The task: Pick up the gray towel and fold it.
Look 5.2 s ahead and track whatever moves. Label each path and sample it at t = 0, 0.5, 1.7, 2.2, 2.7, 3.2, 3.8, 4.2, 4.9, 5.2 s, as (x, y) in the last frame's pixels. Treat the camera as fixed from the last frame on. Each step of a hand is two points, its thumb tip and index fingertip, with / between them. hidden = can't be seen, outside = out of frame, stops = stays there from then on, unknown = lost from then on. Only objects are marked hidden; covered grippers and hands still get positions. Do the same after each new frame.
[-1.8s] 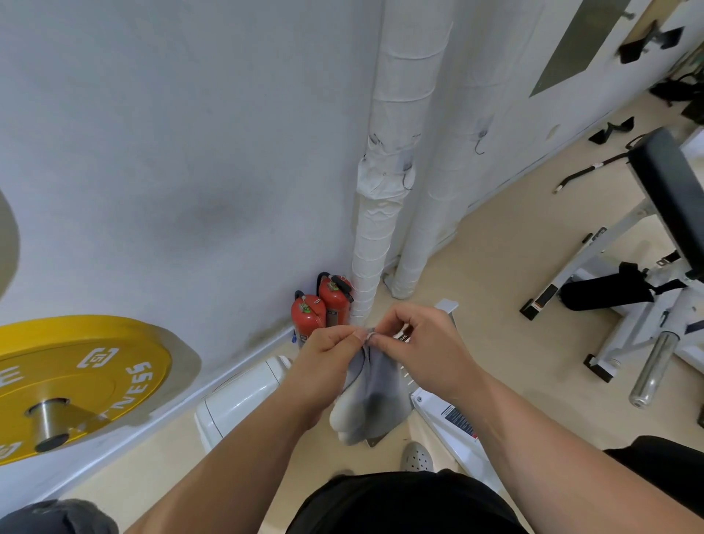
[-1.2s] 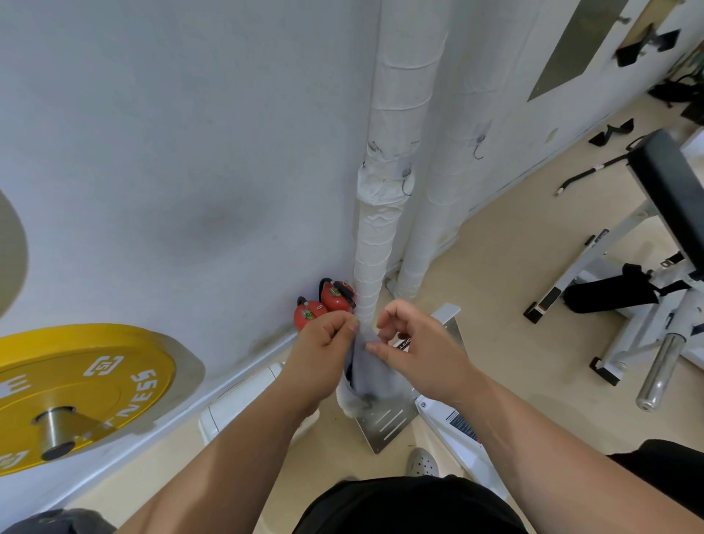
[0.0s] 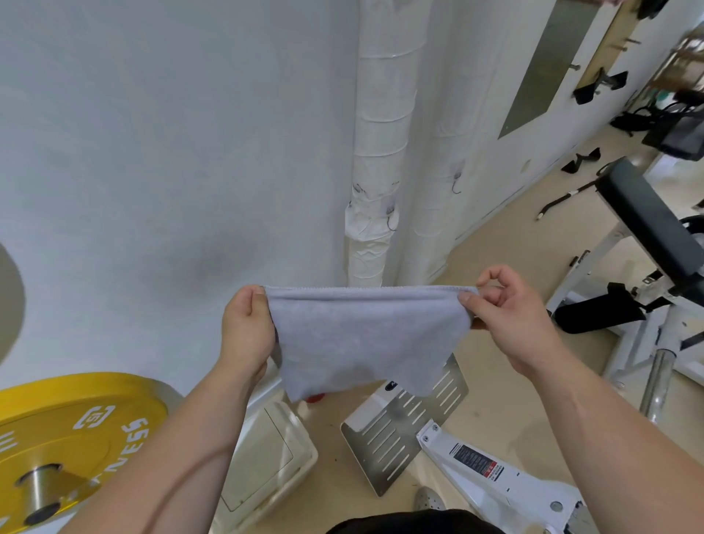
gray towel: (365, 336) (352, 350) (383, 420) (369, 420) (355, 358) (387, 338) (387, 327) (359, 290) (376, 342) (428, 336)
left hand: (259, 290)/(274, 303) (255, 333)/(266, 333) (346, 344)/(358, 358) (369, 362)/(371, 381) (324, 308)/(329, 326) (334, 312)/(370, 257) (362, 284)/(404, 295) (320, 240)/(360, 224) (293, 326)/(315, 291) (352, 332)/(368, 299)
right hand: (461, 296)/(472, 288) (439, 318)/(438, 324) (372, 378)/(380, 369) (369, 374)/(394, 358) (394, 356)/(408, 352) (417, 264)/(427, 250) (425, 287)/(419, 296) (379, 360)/(373, 348) (446, 365)/(443, 354) (486, 336)/(471, 315)

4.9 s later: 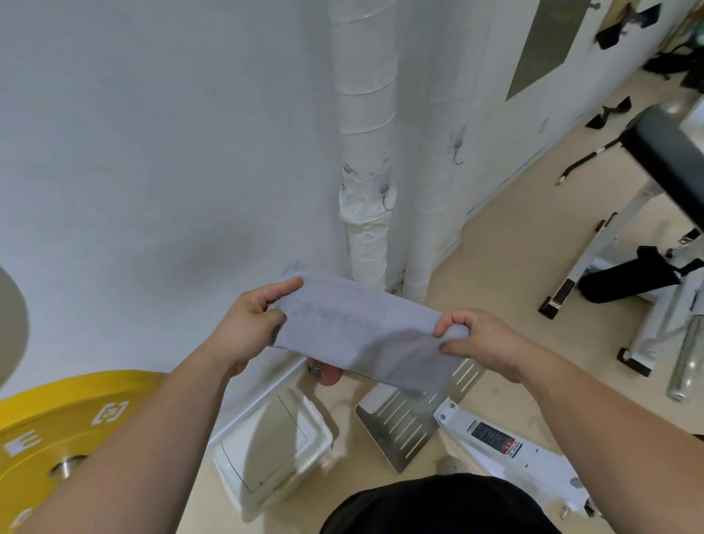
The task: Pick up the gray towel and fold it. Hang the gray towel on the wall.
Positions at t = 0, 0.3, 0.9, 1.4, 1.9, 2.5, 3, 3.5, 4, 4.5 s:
gray towel: (365, 330) (419, 322) (497, 270) (503, 272) (449, 258) (405, 245) (412, 238) (393, 205) (380, 200) (380, 199)
left hand: (278, 319)/(299, 282) (340, 322)/(356, 286) (512, 266)/(504, 243) (494, 259)/(504, 239) (426, 246)/(387, 230) (395, 256)/(388, 226) (401, 242)/(392, 235) (393, 214)/(375, 205) (380, 211)/(370, 206) (393, 210)/(370, 207)
right hand: (441, 350)/(436, 339) (485, 317)/(468, 296) (495, 245)/(492, 227) (507, 248)/(499, 206) (473, 229)/(471, 214) (416, 259)/(409, 225) (426, 233)/(428, 218) (407, 196)/(403, 181) (396, 201)/(397, 184) (394, 205)/(393, 183)

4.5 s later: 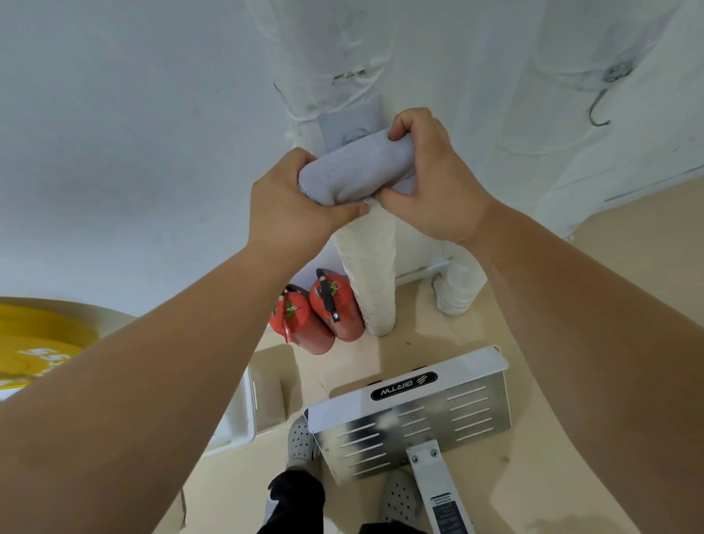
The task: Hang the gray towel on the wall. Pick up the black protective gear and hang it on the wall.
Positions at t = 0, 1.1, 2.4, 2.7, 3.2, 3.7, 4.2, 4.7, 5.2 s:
left hand: (365, 202)/(322, 182) (319, 182)/(315, 171) (332, 279)/(311, 236) (287, 481)/(298, 392) outside outside outside outside outside
right hand: (375, 191)/(392, 139) (396, 172)/(393, 135) (418, 283)/(434, 203) (401, 507)/(444, 420) outside outside outside unknown

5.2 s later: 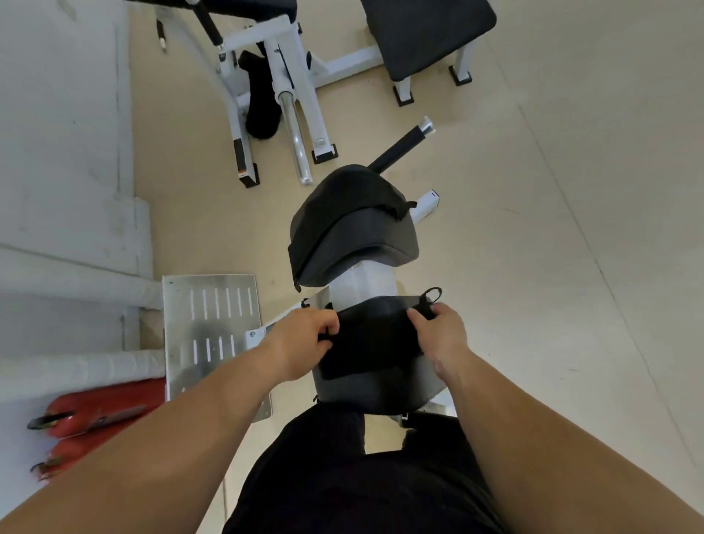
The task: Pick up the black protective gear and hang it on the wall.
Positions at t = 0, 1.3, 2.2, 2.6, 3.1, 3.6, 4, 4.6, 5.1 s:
black protective pad with loop: (372, 337) (271, 281) (265, 389) (103, 507) outside outside outside outside outside
black protective pad with loop: (344, 205) (326, 240) (264, 363) (158, 438) outside outside outside outside outside
left hand: (325, 342)/(332, 338) (268, 258)/(286, 240) (193, 423)/(176, 374) outside/(22, 468) outside outside outside outside outside
right hand: (409, 307)/(413, 313) (323, 254)/(314, 260) (226, 350)/(238, 369) outside/(19, 503) outside outside outside outside outside

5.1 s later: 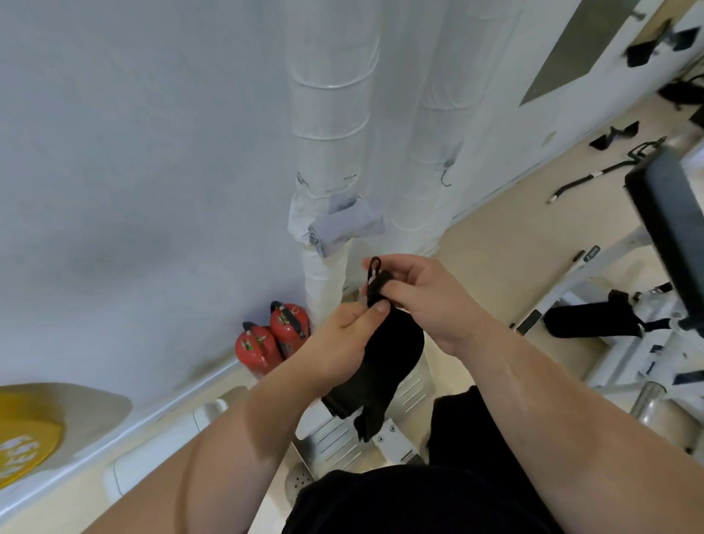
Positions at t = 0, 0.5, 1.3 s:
black protective pad with loop: (393, 352) (454, 282) (485, 236)
black protective pad with loop: (368, 369) (441, 297) (478, 238)
left hand: (380, 297)/(393, 324) (441, 241)/(447, 244) (460, 210)/(476, 207)
right hand: (375, 283)/(362, 268) (444, 236)/(449, 239) (470, 206)/(469, 211)

